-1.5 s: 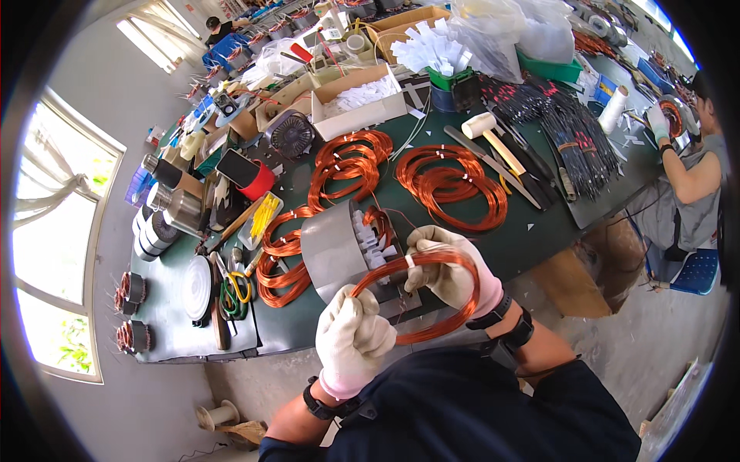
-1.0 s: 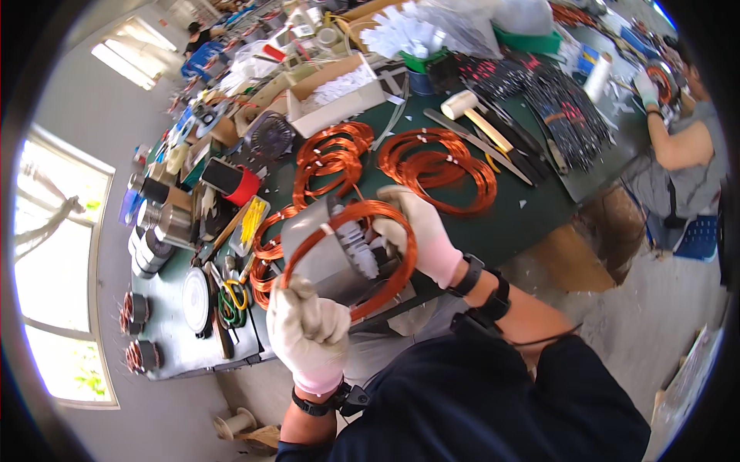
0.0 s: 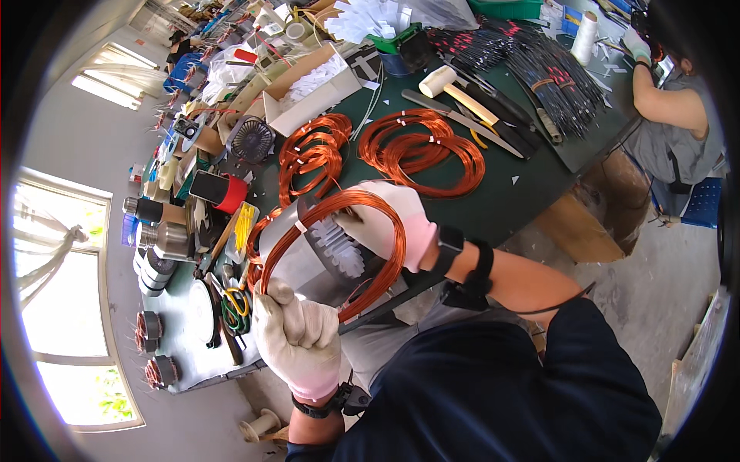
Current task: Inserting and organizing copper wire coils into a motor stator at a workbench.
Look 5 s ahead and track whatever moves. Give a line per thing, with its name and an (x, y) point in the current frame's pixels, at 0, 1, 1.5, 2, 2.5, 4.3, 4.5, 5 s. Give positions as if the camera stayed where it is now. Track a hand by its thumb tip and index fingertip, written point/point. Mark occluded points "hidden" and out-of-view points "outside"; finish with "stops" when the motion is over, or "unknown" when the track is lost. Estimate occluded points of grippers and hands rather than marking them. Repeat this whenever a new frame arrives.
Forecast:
copper wire coil: (334, 256) (327, 262) (336, 257) (322, 288) (329, 234) (382, 249) (376, 254) (366, 237)
left hand: (250, 300)/(283, 291) (257, 311)/(289, 296) (315, 307)/(325, 290) (304, 284)/(298, 262) (303, 267)/(287, 251) (291, 294)/(271, 269) (327, 255)/(302, 233) (330, 238)/(301, 218)
right hand: (343, 217)/(341, 207) (396, 240)/(380, 248) (370, 254)/(355, 227) (348, 293)/(315, 273) (355, 312)/(331, 288) (372, 254)/(364, 204) (374, 259)/(360, 217) (355, 268)/(325, 258)

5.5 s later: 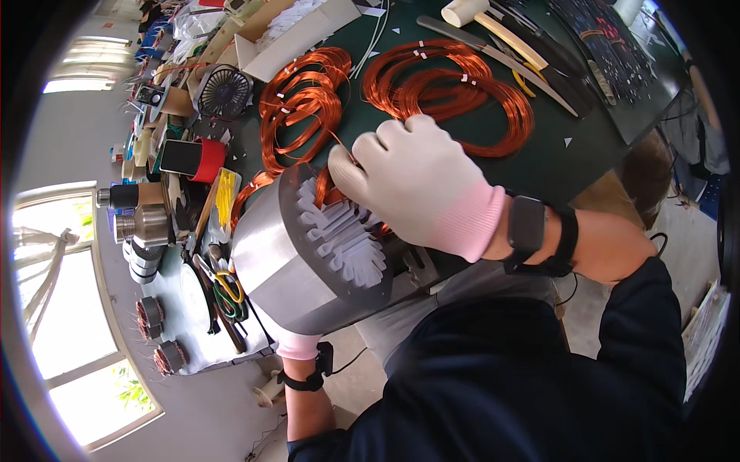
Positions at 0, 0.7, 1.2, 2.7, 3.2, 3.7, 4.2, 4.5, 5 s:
copper wire coil: (328, 185) (365, 196) (365, 194) (258, 206) (342, 184) (353, 203) (339, 199) (272, 238) (272, 238)
left hand: (317, 280)/(276, 252) (301, 287)/(271, 271) (313, 294)/(285, 271) (314, 317)/(293, 278) (304, 261)/(272, 221) (298, 239)/(266, 192) (289, 197)/(290, 203) (265, 261)/(263, 239) (374, 278)/(337, 243)
right hand: (379, 184)/(362, 161) (413, 224)/(394, 172) (397, 224)/(401, 215) (340, 209)/(328, 203) (335, 187)/(339, 170) (298, 161)/(315, 160) (290, 173)/(289, 162) (400, 167)/(380, 152) (436, 250)/(420, 224)

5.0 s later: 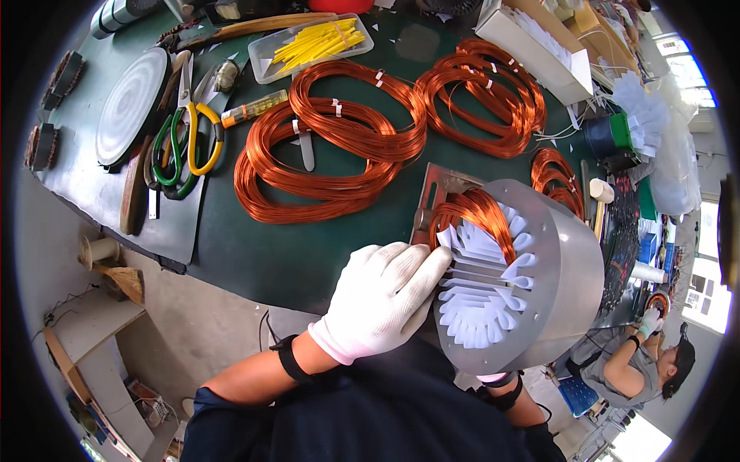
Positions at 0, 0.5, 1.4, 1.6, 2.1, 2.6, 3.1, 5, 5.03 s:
left hand: (421, 295)/(446, 251) (422, 286)/(450, 240) (397, 260)/(428, 242) (416, 282)/(447, 247) (405, 275)/(439, 250) (394, 259)/(429, 245) (416, 280)/(447, 241) (328, 273)/(344, 238) (325, 269)/(338, 230)
right hand: (489, 315)/(488, 286) (479, 291)/(482, 257) (495, 292)/(494, 251) (488, 292)/(496, 252) (489, 284)/(475, 247) (497, 278)/(476, 245) (484, 285)/(474, 252) (472, 311)/(500, 273) (490, 305)/(518, 269)

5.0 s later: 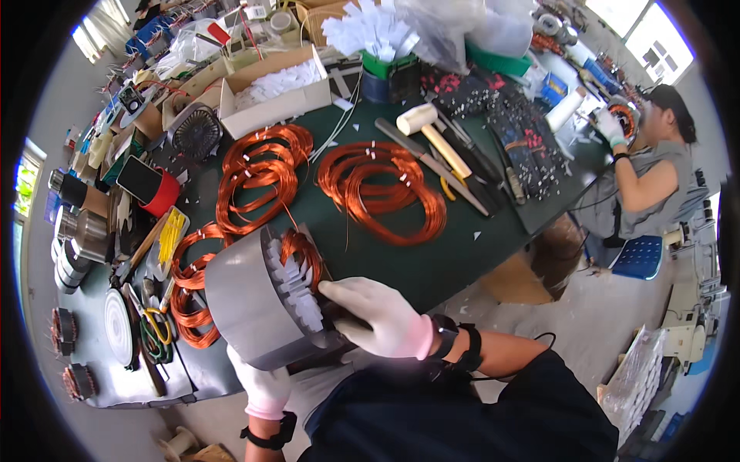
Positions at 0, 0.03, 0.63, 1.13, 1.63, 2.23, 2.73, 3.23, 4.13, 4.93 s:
white insulation paper strip: hidden hidden hidden hidden hidden (296, 342) (296, 375) (313, 366) (325, 286) (300, 294)
left hand: (270, 356)/(258, 329) (263, 355)/(247, 328) (257, 347)/(228, 324) (258, 344)/(235, 324) (259, 343)/(236, 322) (259, 370)/(221, 355) (306, 380)/(308, 380) (323, 379)/(310, 372) (249, 345)/(236, 330) (279, 405)/(264, 390)
right hand: (344, 324)/(326, 286) (352, 310)/(336, 272) (433, 28)/(440, 19) (419, 25)/(422, 15) (352, 14)/(363, 6) (371, 303)/(361, 307) (325, 389)/(303, 383) (338, 382)/(323, 369) (343, 293)/(338, 282) (330, 301)/(322, 290)

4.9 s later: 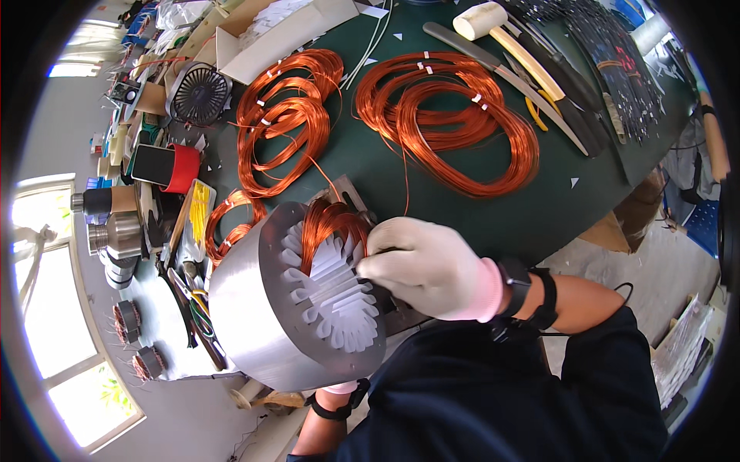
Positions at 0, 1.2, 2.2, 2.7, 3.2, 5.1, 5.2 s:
copper wire coil: (467, 135) (467, 135) (470, 120) (466, 122) outside (323, 397) (326, 398)
left hand: (335, 378)/(320, 364) (290, 335)/(275, 320) (312, 307)/(293, 294) (267, 327)/(251, 313) (199, 323)/(29, 239) (268, 432)/(280, 362) (274, 434)/(287, 367)
right hand: (383, 281)/(371, 272) (385, 271)/(371, 262) (483, 91)/(492, 84) (492, 64)/(487, 65) (374, 417)/(350, 408) (435, 302)/(420, 286) (426, 340)/(409, 343)

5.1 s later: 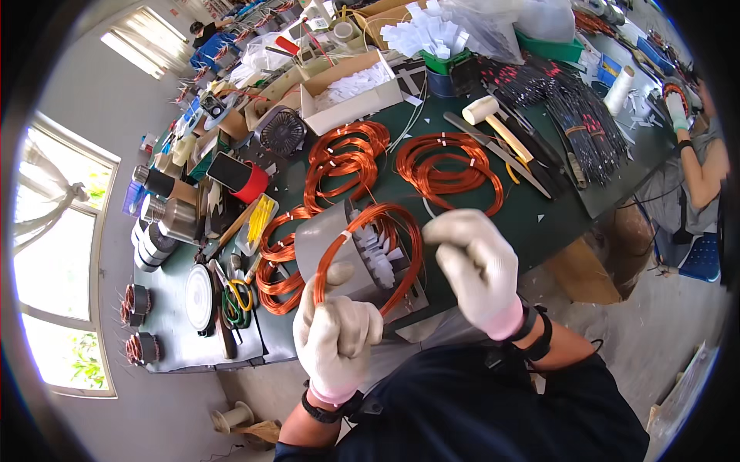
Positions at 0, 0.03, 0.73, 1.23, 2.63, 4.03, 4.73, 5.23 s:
copper wire coil: (369, 263) (371, 263) (379, 286) (413, 233) (398, 251) (398, 235) (390, 238) (386, 236)
left hand: (314, 307)/(339, 264) (319, 308)/(343, 267) (350, 286)/(352, 264) (351, 265)/(344, 246) (266, 371)/(270, 352) (317, 285)/(310, 255) (310, 287)/(304, 270) (310, 289)/(311, 275)
right hand: (433, 255)/(425, 240) (427, 271)/(416, 261) (404, 288)/(383, 263) (385, 313)/(374, 286) (406, 270)/(413, 203) (430, 217)/(419, 197) (411, 280)/(408, 214) (411, 263)/(402, 217)

